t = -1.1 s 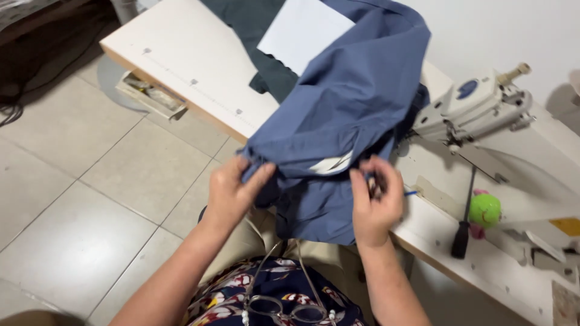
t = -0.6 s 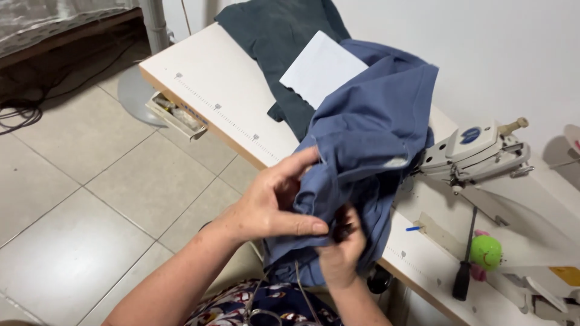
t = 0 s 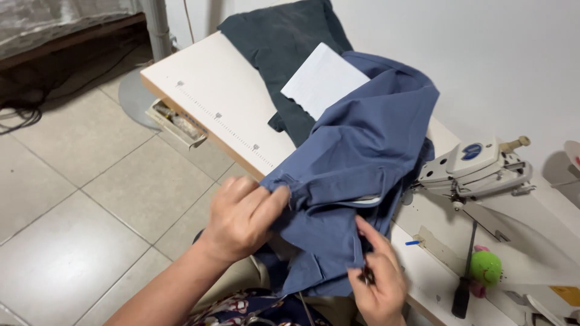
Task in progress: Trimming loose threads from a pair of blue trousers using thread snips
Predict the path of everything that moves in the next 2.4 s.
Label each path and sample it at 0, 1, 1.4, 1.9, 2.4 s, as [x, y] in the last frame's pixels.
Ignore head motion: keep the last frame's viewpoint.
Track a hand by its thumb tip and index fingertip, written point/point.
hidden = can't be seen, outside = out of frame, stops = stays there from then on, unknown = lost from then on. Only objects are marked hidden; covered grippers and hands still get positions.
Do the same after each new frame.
blue trousers: [353, 168] [355, 188] [356, 178] [347, 180] [353, 172]
thread snips: [366, 274] [418, 218] [438, 197] [425, 184] [414, 173]
left hand: [277, 198]/[285, 187] [345, 177]/[360, 179] [318, 148]/[353, 159] [293, 138]/[323, 132] [298, 144]/[294, 123]
right hand: [352, 264]/[362, 264] [333, 141]/[331, 124] [407, 182]/[414, 178] [373, 180]/[372, 165] [400, 176]/[399, 171]

